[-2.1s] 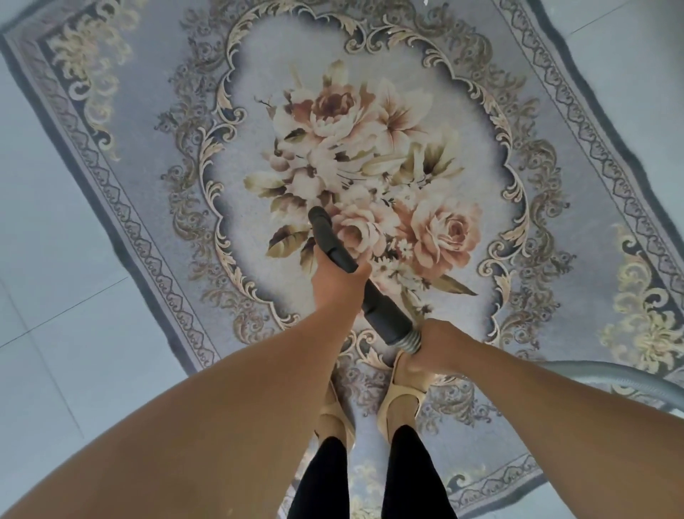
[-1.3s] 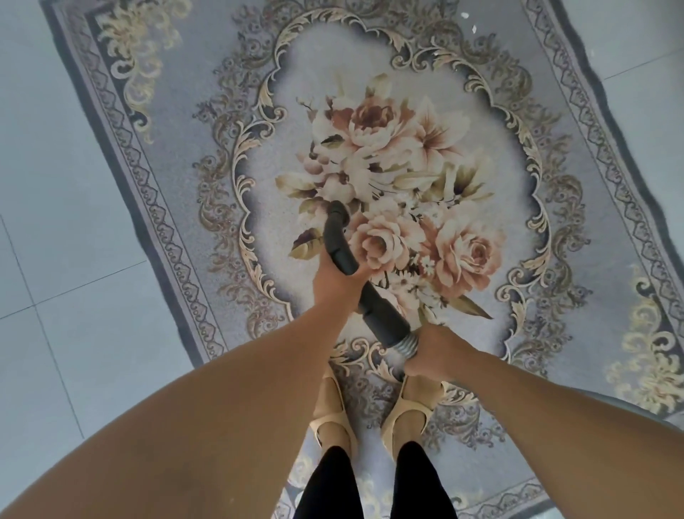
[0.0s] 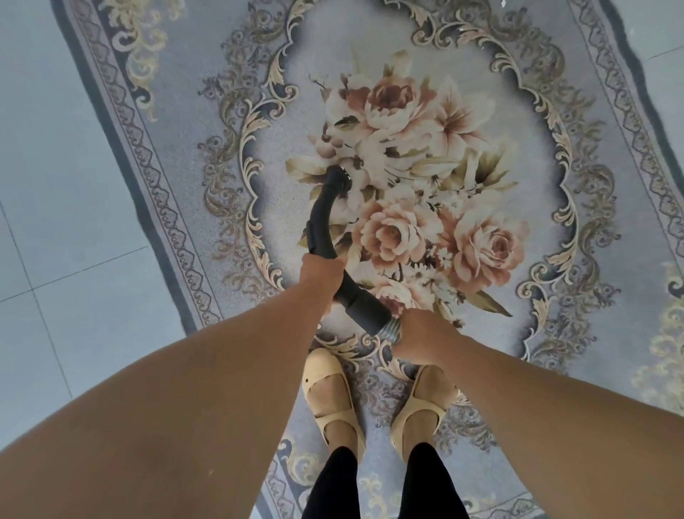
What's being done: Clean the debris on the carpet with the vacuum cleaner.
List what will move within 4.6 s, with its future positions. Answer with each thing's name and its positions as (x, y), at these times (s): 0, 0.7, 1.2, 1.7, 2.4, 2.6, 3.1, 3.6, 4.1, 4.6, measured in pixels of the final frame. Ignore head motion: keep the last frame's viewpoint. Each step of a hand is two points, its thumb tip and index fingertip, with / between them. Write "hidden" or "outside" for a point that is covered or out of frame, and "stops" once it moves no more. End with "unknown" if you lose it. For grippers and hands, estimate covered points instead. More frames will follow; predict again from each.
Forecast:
vacuum hose with black handle and nozzle: (338, 280) (366, 202) (295, 172) (357, 171) (415, 242) (393, 211) (358, 178) (383, 167) (411, 160) (418, 102)
left hand: (341, 260)/(323, 259) (367, 166)/(325, 162) (283, 145)/(258, 160) (352, 145)/(323, 159) (414, 215)/(369, 216) (393, 180)/(350, 180) (359, 147)/(329, 149) (386, 136)/(354, 144) (415, 132)/(376, 132) (424, 71)/(390, 74)
right hand: (397, 346)/(398, 334) (398, 278)/(408, 274) (340, 221)/(354, 211) (424, 225)/(432, 217) (481, 307)/(479, 293) (448, 272)/(451, 263) (392, 243)/(396, 234) (439, 231)/(444, 226) (468, 232)/(469, 224) (456, 179)/(462, 174)

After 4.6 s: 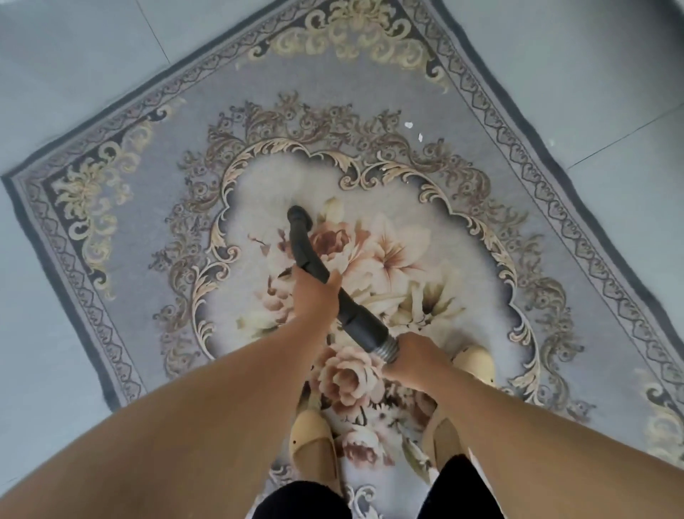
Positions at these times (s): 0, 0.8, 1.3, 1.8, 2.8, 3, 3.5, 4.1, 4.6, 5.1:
vacuum hose with black handle and nozzle: (336, 294) (423, 207) (468, 193) (477, 214) (451, 194) (467, 238) (433, 176) (465, 244) (492, 237) (503, 211)
left hand: (335, 269)/(307, 266) (426, 176)/(399, 179) (474, 160)/(444, 155) (484, 191)/(456, 190) (459, 169)/(433, 166) (476, 211)/(450, 203) (442, 155)/(416, 152) (475, 217)/(450, 214) (501, 211)/(473, 198) (511, 188)/(493, 165)
right hand: (384, 368)/(391, 359) (455, 285)/(462, 278) (504, 273)/(508, 270) (514, 300)/(521, 293) (477, 278)/(485, 272) (487, 326)/(489, 326) (461, 253)/(472, 248) (482, 322)/(485, 318) (498, 328)/(506, 327) (482, 294)/(488, 295)

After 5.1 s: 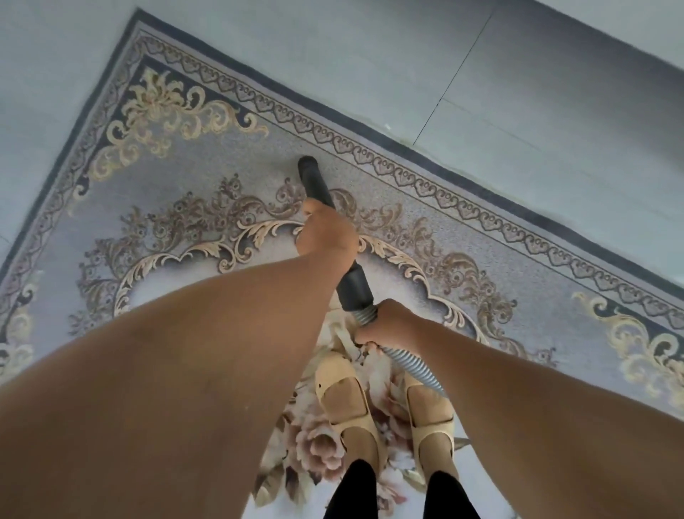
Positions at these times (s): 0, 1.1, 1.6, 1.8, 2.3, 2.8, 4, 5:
vacuum hose with black handle and nozzle: (342, 251) (430, 268) (357, 287) (357, 287) (405, 270) (355, 288) (418, 176) (401, 245)
left hand: (338, 226)/(312, 211) (423, 258)/(390, 214) (355, 262)/(325, 250) (354, 263)/(321, 250) (407, 239)/(377, 223) (347, 258)/(313, 252) (427, 140)/(379, 132) (369, 189)/(299, 204)
right hand: (364, 340)/(369, 338) (428, 379)/(434, 379) (403, 369)/(407, 358) (409, 366)/(415, 361) (439, 362)/(446, 358) (415, 370)/(422, 362) (465, 274)/(469, 270) (551, 377)/(531, 345)

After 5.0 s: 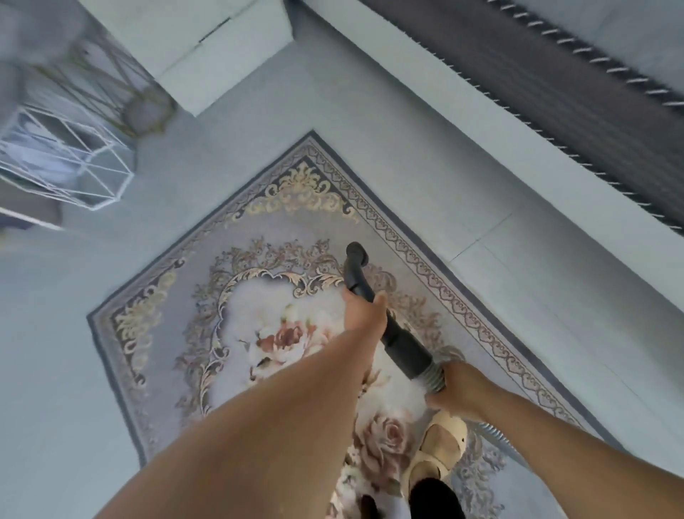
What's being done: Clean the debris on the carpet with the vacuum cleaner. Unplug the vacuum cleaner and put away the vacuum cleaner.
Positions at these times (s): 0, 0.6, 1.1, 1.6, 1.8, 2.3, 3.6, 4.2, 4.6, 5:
vacuum hose with black handle and nozzle: (385, 321) outside outside outside outside outside outside outside outside outside
left hand: (378, 295)/(350, 287) outside outside outside outside outside outside outside outside outside
right hand: (428, 405)/(429, 391) outside outside outside outside outside outside outside outside outside

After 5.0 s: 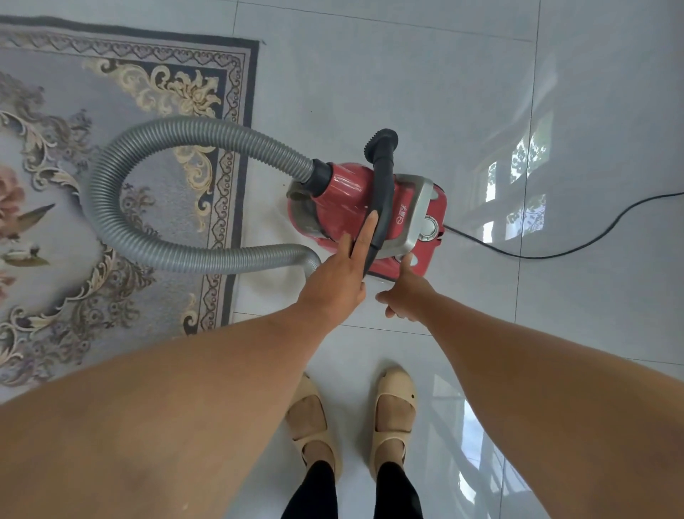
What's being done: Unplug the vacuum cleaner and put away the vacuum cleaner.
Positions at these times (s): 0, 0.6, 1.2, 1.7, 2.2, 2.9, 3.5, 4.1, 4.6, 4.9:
vacuum hose with black handle and nozzle: (374, 230) (360, 228) (311, 223) (329, 268) (337, 295) (291, 270) (335, 270) (278, 217) (263, 229) (239, 242)
left hand: (356, 278)/(368, 210) (351, 287)/(348, 217) (321, 296)/(305, 219) (321, 326)/(324, 245) (313, 350)/(328, 266) (317, 285)/(305, 269) (351, 302)/(328, 291) (300, 244)/(264, 250) (274, 248)/(237, 245) (256, 252)/(220, 234)
right hand: (381, 296)/(410, 250) (384, 303)/(418, 258) (373, 304)/(391, 252) (381, 313)/(401, 265) (390, 327)/(412, 283) (409, 319)/(427, 286) (428, 319)/(440, 291) (416, 299)/(423, 272) (392, 264)/(393, 238) (422, 270)/(413, 246)

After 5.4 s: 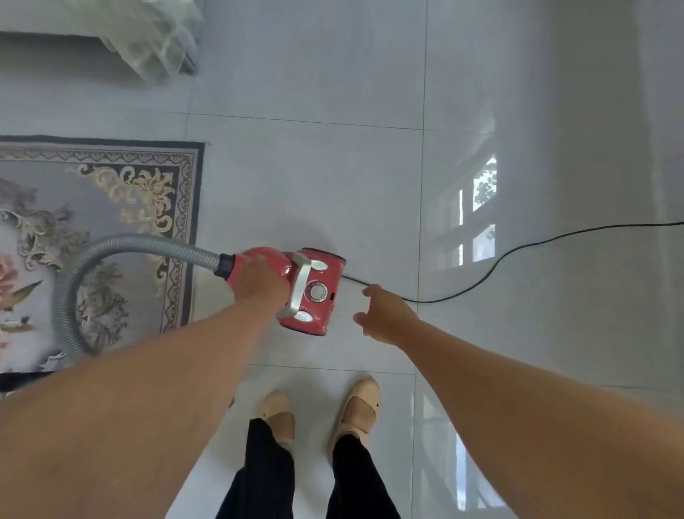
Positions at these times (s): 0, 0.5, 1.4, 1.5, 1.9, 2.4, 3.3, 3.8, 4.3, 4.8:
left hand: (273, 281)/(263, 266) (447, 196)/(450, 198) unknown
right hand: (359, 312)/(365, 289) (542, 273)/(539, 288) unknown

